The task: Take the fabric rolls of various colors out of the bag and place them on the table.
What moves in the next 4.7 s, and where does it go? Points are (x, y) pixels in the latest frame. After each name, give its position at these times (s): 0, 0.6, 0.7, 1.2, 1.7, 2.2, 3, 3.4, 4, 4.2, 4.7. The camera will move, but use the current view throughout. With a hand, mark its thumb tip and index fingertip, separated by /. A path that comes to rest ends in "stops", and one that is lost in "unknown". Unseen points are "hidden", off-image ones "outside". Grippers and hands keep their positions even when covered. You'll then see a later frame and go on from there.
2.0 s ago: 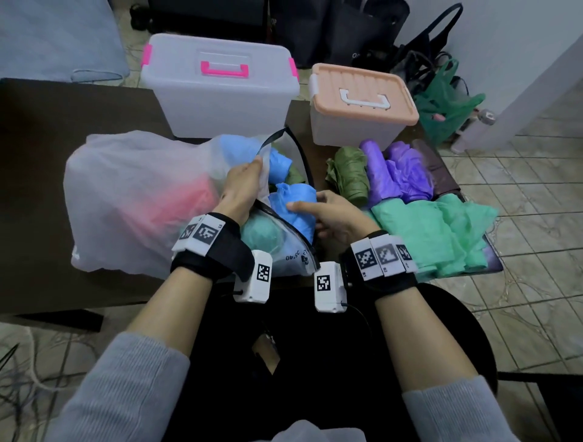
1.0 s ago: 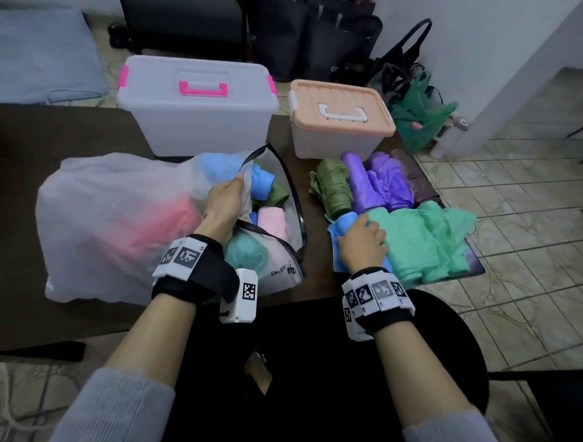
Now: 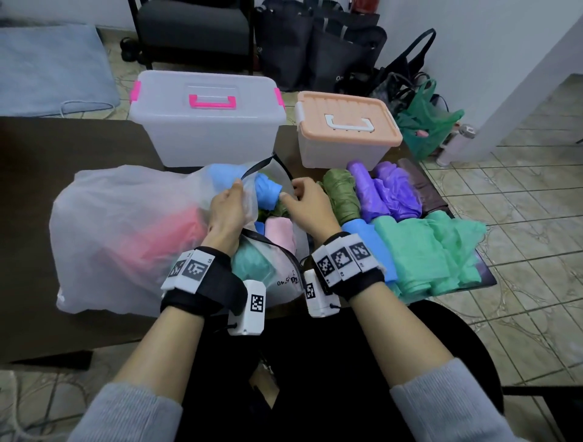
light blue fabric roll: (251, 185) (252, 187) (266, 192) (324, 182) (364, 170) (362, 178) stops
olive green fabric roll: (276, 210) (276, 210) (276, 210) (276, 210) (276, 210) (276, 210) (273, 193) (284, 190) (386, 208) (394, 222) (388, 220)
left hand: (237, 178)/(245, 195) (219, 176)/(230, 192) (219, 176)/(228, 193) (220, 177)/(228, 194) (222, 177)/(228, 196) (229, 180)/(234, 195) (229, 178)/(234, 196) (228, 179)/(234, 196) (229, 180)/(237, 195) (229, 180)/(236, 196) (242, 186)/(240, 208)
right hand: (281, 194)/(291, 181) (246, 202)/(258, 195) (259, 203)/(274, 195) (328, 184)/(334, 189) (354, 181)/(376, 177) (351, 172)/(386, 167) (267, 208)/(291, 195) (288, 203)/(305, 190) (395, 225)/(424, 216) (387, 245)/(419, 214) (382, 207)/(404, 200)

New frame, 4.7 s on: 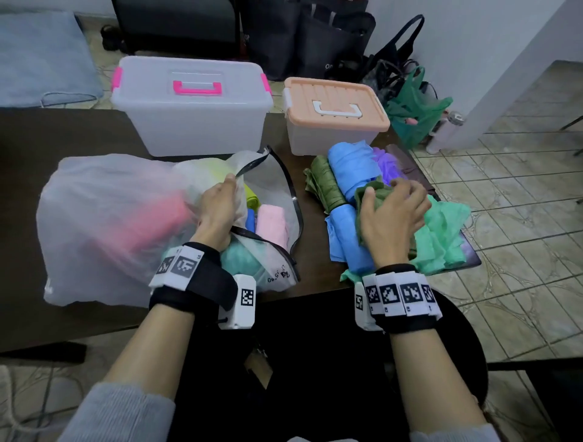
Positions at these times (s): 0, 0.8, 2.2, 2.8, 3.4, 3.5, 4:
translucent white zip bag: (155, 223) (150, 223) (150, 225) (143, 228) (143, 229) (143, 229) (149, 228)
olive green fabric roll: (375, 202) (385, 219) stops
pink fabric roll: (271, 224) (263, 214) (297, 173) (305, 184) stops
lime yellow fabric roll: (249, 195) (249, 195) (249, 195) (249, 195) (236, 187) (237, 187) (258, 188)
left hand: (230, 172)/(228, 194) (201, 169)/(211, 192) (186, 166)/(194, 191) (174, 162)/(188, 182) (180, 162)/(194, 184) stops
right hand: (369, 190)/(391, 183) (246, 222)/(260, 221) (300, 174)/(311, 165) (239, 172)/(246, 167) (225, 187)/(239, 176) (224, 189)/(241, 197) (255, 179)/(248, 190)

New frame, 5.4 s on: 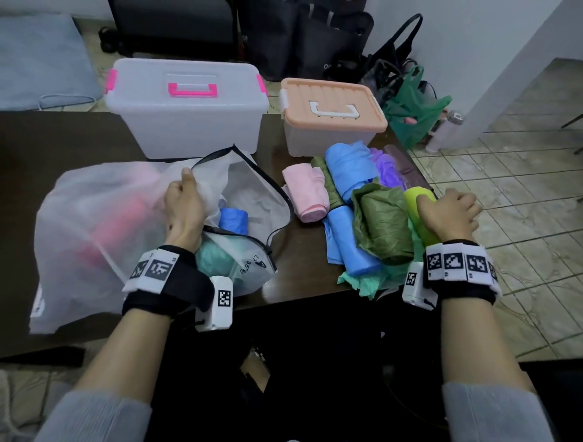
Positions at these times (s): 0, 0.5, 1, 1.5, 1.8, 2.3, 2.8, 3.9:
translucent white zip bag: (150, 232) (147, 231) (144, 233) (148, 236) (151, 238) (152, 237) (155, 237) (201, 238)
lime yellow fabric roll: (421, 211) (433, 221) stops
dark blue fabric roll: (233, 221) (233, 226) (234, 226) (301, 181) (320, 232) (318, 240) (312, 258) (312, 258)
coral red fabric roll: (117, 228) (117, 228) (117, 228) (117, 228) (117, 228) (117, 228) (117, 228) (187, 195)
teal fabric roll: (217, 258) (217, 258) (217, 258) (217, 258) (217, 258) (217, 258) (217, 258) (202, 285)
left hand: (183, 166)/(194, 190) (184, 179)/(193, 203) (177, 184)/(186, 208) (184, 183)/(192, 206) (187, 182)/(194, 210) (190, 183)/(196, 212) (197, 182)/(209, 204) (146, 186)/(162, 203)
right hand: (421, 199)/(447, 196) (239, 215)/(239, 216) (215, 219)/(226, 221) (303, 150)/(305, 154) (311, 203)/(330, 190) (310, 223)/(337, 202) (292, 213)/(307, 185) (295, 210)/(308, 191)

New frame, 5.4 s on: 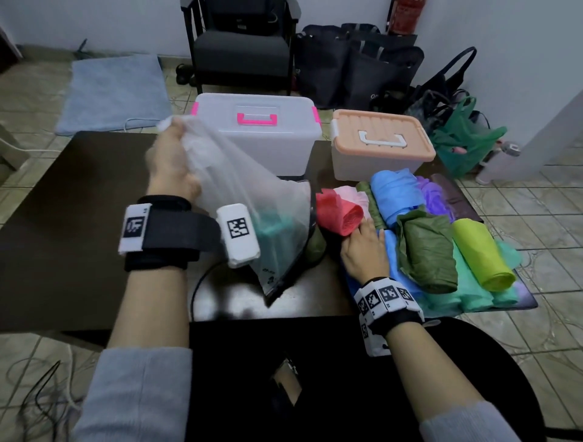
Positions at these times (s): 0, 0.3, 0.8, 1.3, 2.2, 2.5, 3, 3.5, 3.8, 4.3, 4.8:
translucent white zip bag: (251, 196) (222, 210) (199, 208) (194, 215) (194, 216) (194, 216) (193, 216) (190, 217) (188, 216) (193, 219) (193, 218)
coral red fabric roll: (338, 211) (338, 211) (313, 208) (317, 212) (344, 174) (354, 180) (354, 186) (359, 198) stops
olive green fabric roll: (314, 244) (314, 244) (314, 244) (314, 244) (314, 244) (314, 244) (314, 244) (271, 238) (269, 241) (360, 230) (382, 240)
teal fabric roll: (271, 232) (242, 231) (212, 256) stops
left hand: (183, 119)/(191, 132) (141, 150)/(115, 164) (284, 200)/(264, 197) (264, 199)/(263, 208) (260, 202)/(263, 207) (260, 201)/(263, 208) (260, 202)/(263, 208) (256, 202)/(262, 209) (257, 201)/(262, 216) stops
right hand: (349, 236)/(352, 219) (347, 230)/(349, 217) (310, 222)/(317, 200) (310, 219)/(336, 212) (342, 188)/(362, 170) (362, 194)/(363, 167) (335, 197)/(353, 178) (280, 269)/(275, 224) (279, 257)/(279, 229) (352, 227)/(369, 228) (388, 238)/(413, 219)

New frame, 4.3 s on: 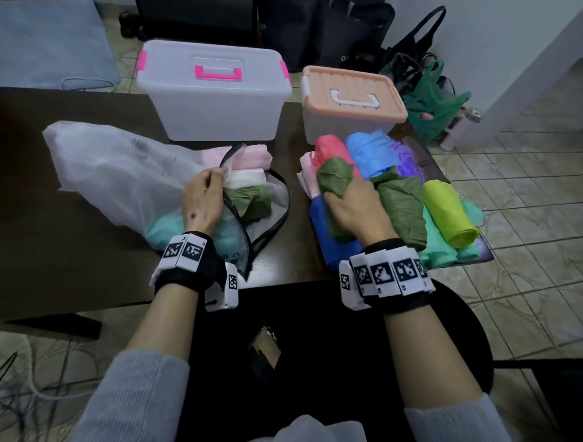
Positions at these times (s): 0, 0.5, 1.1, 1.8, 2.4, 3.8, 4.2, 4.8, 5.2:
olive green fabric roll: (336, 187) (358, 198) (350, 193) stops
olive green fabric roll: (249, 201) (249, 201) (249, 201) (218, 198) (333, 113) (411, 151) stops
pink fabric roll: (240, 158) (240, 158) (240, 158) (240, 158) (240, 158) (240, 156) (232, 157) (253, 151) (361, 124)
left hand: (222, 167)/(225, 187) (220, 165)/(225, 185) (210, 163)/(214, 185) (203, 163)/(215, 178) (200, 164)/(211, 176) (199, 165)/(207, 182) (198, 167)/(204, 182) (194, 168)/(199, 185) (195, 168)/(207, 178)
right hand: (326, 190)/(343, 192) (362, 201)/(387, 180) (292, 171)/(291, 155) (235, 220)/(222, 189) (326, 133)/(334, 131) (270, 149)/(271, 150) (233, 134)/(248, 151) (256, 147)/(272, 145) (364, 127)/(382, 118)

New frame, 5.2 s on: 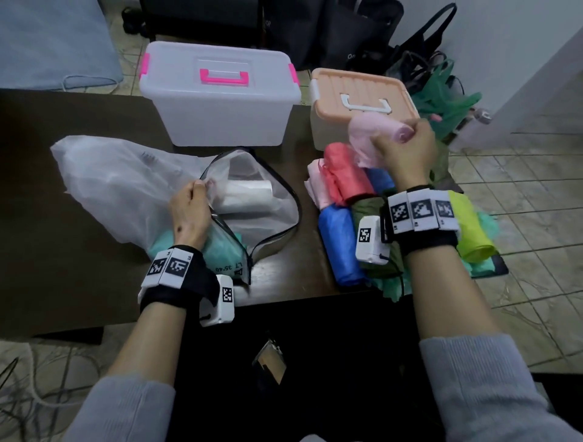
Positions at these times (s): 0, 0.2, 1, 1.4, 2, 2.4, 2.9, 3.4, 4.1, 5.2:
translucent white zip bag: (155, 196) (154, 195) (151, 195) (155, 194) (170, 191) (171, 188) (168, 189) (173, 192) (156, 207) (157, 210)
pink fabric roll: (375, 135) (359, 156) (367, 164) stops
white fabric roll: (244, 196) (244, 196) (239, 197) (243, 191) (342, 161) (468, 194) (445, 209) (440, 206) (447, 231) (447, 231)
teal fabric roll: (217, 249) (217, 249) (217, 249) (217, 249) (217, 249) (217, 249) (217, 249) (217, 249) (211, 265) (201, 236)
left hand: (201, 179)/(213, 189) (201, 179)/(212, 195) (205, 181)/(206, 200) (201, 182)/(209, 198) (205, 182)/(220, 191) (209, 184)/(222, 193) (207, 185)/(220, 190) (208, 186)/(220, 198) (172, 213)/(186, 206) (157, 220)/(170, 219)
right hand: (378, 138)/(397, 128) (349, 169)/(380, 157) (246, 189)/(247, 191) (250, 209)/(257, 198) (337, 172)/(348, 163) (448, 212)/(476, 206) (437, 218)/(459, 216) (434, 204)/(451, 197) (200, 248)/(208, 244) (215, 251)/(219, 233)

